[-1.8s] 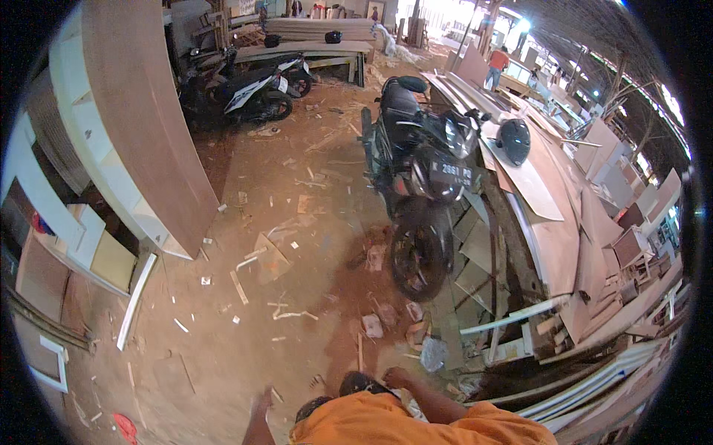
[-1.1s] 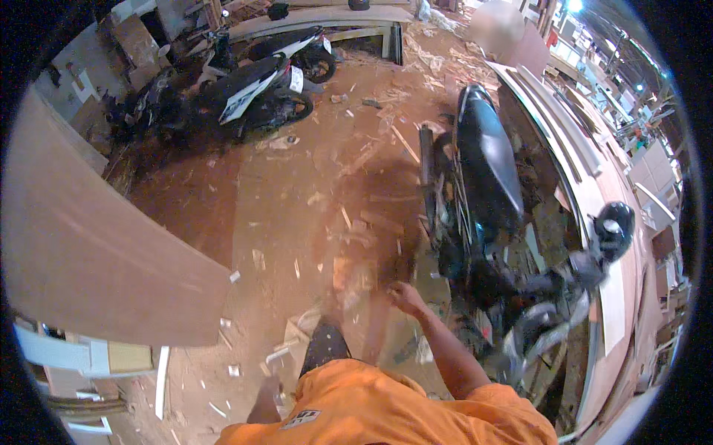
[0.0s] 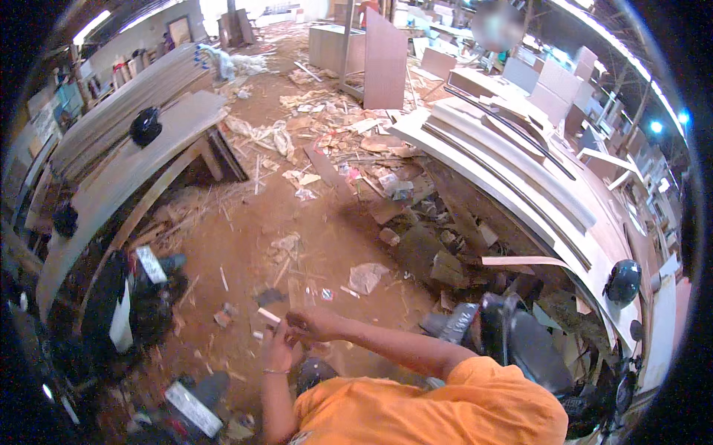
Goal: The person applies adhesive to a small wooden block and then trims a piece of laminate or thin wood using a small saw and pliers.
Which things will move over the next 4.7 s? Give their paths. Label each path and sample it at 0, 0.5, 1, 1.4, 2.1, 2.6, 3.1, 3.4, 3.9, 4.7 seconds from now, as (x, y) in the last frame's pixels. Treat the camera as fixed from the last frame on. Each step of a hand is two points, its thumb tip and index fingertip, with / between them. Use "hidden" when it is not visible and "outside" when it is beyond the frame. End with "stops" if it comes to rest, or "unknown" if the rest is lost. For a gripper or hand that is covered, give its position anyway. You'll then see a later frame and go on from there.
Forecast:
small wooden block: (276, 320) (311, 154) (274, 77) (295, 52) (277, 47) (288, 33) (280, 32) (287, 28) (303, 19) (324, 12)
left hand: (288, 325)/(284, 322) (317, 145)/(319, 150) (272, 69)/(276, 72) (297, 44)/(300, 47) (275, 44)/(277, 48) (290, 30)/(290, 32) (281, 30)/(281, 32) (287, 26)/(288, 28) (303, 16)/(304, 18) (323, 9)/(324, 11)
right hand: (293, 330)/(292, 321) (314, 163)/(316, 160) (281, 77)/(280, 83) (300, 54)/(298, 60) (281, 46)/(282, 50) (291, 34)/(290, 36) (283, 32)/(283, 35) (289, 27)/(289, 31) (303, 21)/(304, 23) (320, 15)/(320, 16)

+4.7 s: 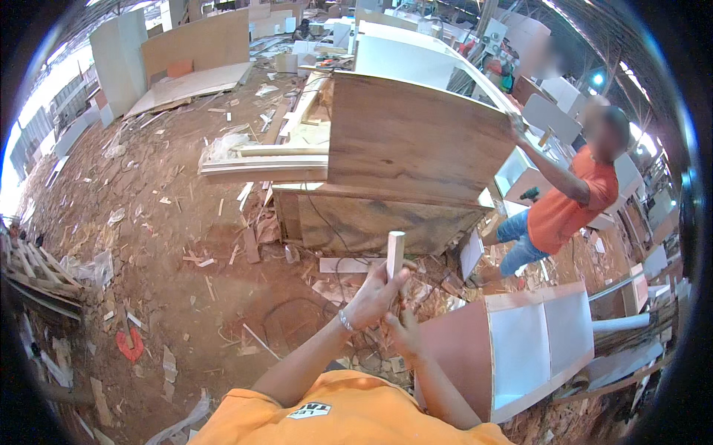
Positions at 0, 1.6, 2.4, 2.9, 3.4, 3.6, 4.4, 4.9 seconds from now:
small wooden block: (394, 267) (464, 371) (465, 345) (473, 394) outside outside hidden hidden
left hand: (404, 271)/(410, 270) (480, 390)/(472, 388) (487, 363)/(481, 361) (499, 399)/(504, 396) outside outside unknown
right hand: (385, 316)/(379, 312) (419, 388)/(424, 383) (446, 383)/(450, 374) (462, 410)/(466, 395) outside outside outside unknown

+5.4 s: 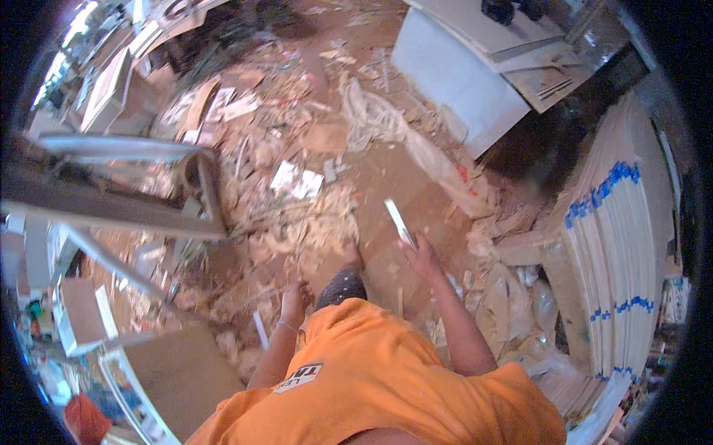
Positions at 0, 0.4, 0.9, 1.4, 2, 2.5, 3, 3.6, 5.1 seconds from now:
small wooden block: (401, 227) (370, 92) (346, 16) outside outside (408, 7) (415, 8) outside outside
small white glue bottle: hidden hidden hidden outside outside (527, 17) (526, 14) hidden outside
left hand: (299, 277)/(307, 280) (324, 81)/(330, 88) (290, 76)/(294, 82) (358, 4)/(361, 11) (407, 3)/(405, 4) (411, 9)/(408, 10) (420, 11)/(417, 14) outside outside
right hand: (399, 245)/(408, 241) (468, 228)/(476, 234) (343, 20)/(349, 20) (355, 0)/outside (538, 86)/(541, 91) (537, 87)/(545, 92) (540, 30)/(543, 35) unknown

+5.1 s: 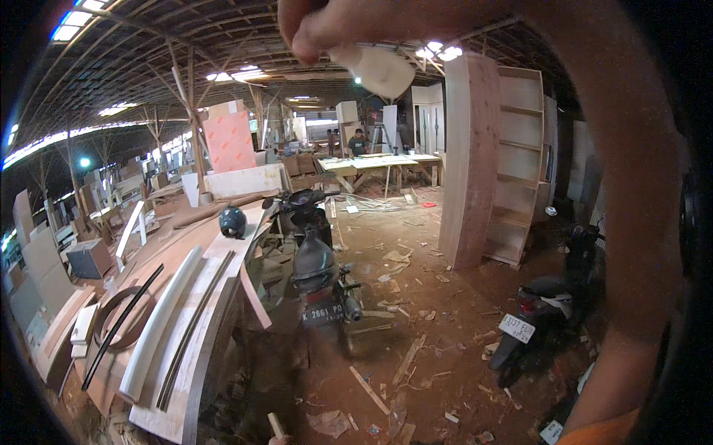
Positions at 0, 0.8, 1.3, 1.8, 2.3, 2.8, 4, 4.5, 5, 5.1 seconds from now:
small wooden block: (277, 429) (384, 301) (377, 256) (373, 225) (359, 201) (353, 170) (317, 167) (299, 164) stops
small white glue bottle: (377, 69) (410, 116) (391, 101) (393, 106) (361, 166) (359, 198) (321, 177) (300, 174) (311, 169) (315, 168)
left hand: (305, 428)/(304, 430) (394, 305)/(393, 307) (385, 258)/(384, 260) (380, 227)/(379, 229) (363, 200)/(362, 201) (359, 170)/(357, 170) (319, 166)/(318, 167) (301, 164)/(301, 165) stops
right hand: (283, 62)/(286, 50) (433, 123)/(429, 120) (423, 114)/(418, 114) (413, 123)/(410, 121) (381, 145)/(379, 146) (358, 168)/(357, 167) (320, 167)/(320, 168) (302, 166)/(301, 167) (308, 162)/(308, 163) (311, 162)/(312, 163)

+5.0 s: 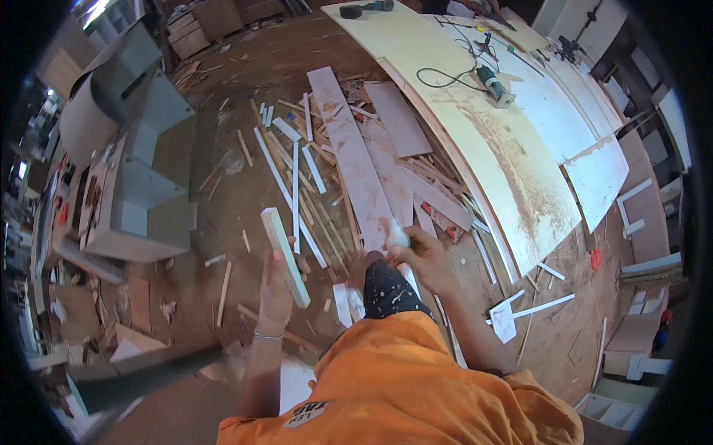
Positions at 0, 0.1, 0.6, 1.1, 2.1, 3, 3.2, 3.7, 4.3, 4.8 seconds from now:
small wooden block: (285, 257) (285, 204) (328, 70) (338, 50) (371, 60) (377, 60) (379, 59) (381, 61) (330, 84) (319, 85)
small white glue bottle: (396, 237) (413, 190) (405, 70) (399, 67) (415, 70) (409, 69) (408, 69) (406, 72) (398, 64) (397, 63)
left hand: (274, 250)/(294, 245) (274, 197)/(291, 198) (324, 81)/(328, 90) (343, 65)/(346, 77) (373, 73)/(374, 79) (375, 78)/(374, 78) (375, 77)/(374, 77) (376, 80)/(373, 79) (328, 100)/(323, 104) (319, 101)/(314, 104)
right hand: (394, 249)/(390, 239) (411, 198)/(407, 192) (403, 66)/(401, 73) (395, 62)/(397, 72) (413, 68)/(412, 73) (407, 66)/(407, 73) (406, 67)/(406, 73) (403, 68)/(405, 77) (393, 62)/(401, 68) (393, 61)/(398, 66)

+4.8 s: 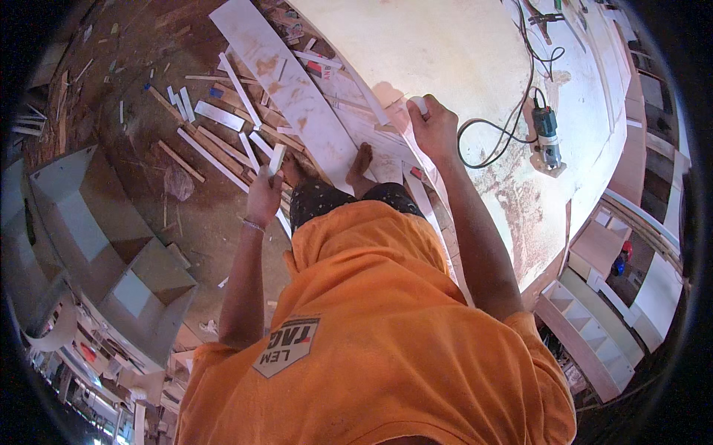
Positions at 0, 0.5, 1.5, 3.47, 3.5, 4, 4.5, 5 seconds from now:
small wooden block: (275, 162) (394, 81) (406, 88) (438, 65) stops
small white glue bottle: (418, 105) (417, 98) (414, 98) (493, 176) (491, 178) (501, 164) (517, 191) (513, 222)
left hand: (281, 175)/(273, 172) (395, 97)/(390, 78) (401, 97)/(399, 83) (479, 175)/(486, 160) (476, 176)/(483, 162) (479, 118)/(501, 135) (489, 182)/(496, 157) (461, 226)/(474, 202)
right hand: (410, 104)/(420, 109) (410, 102)/(418, 101) (413, 98)/(417, 100) (579, 158)/(537, 197) (578, 158)/(536, 197) (506, 131)/(511, 97) (547, 185)/(501, 146) (563, 276)/(566, 201)

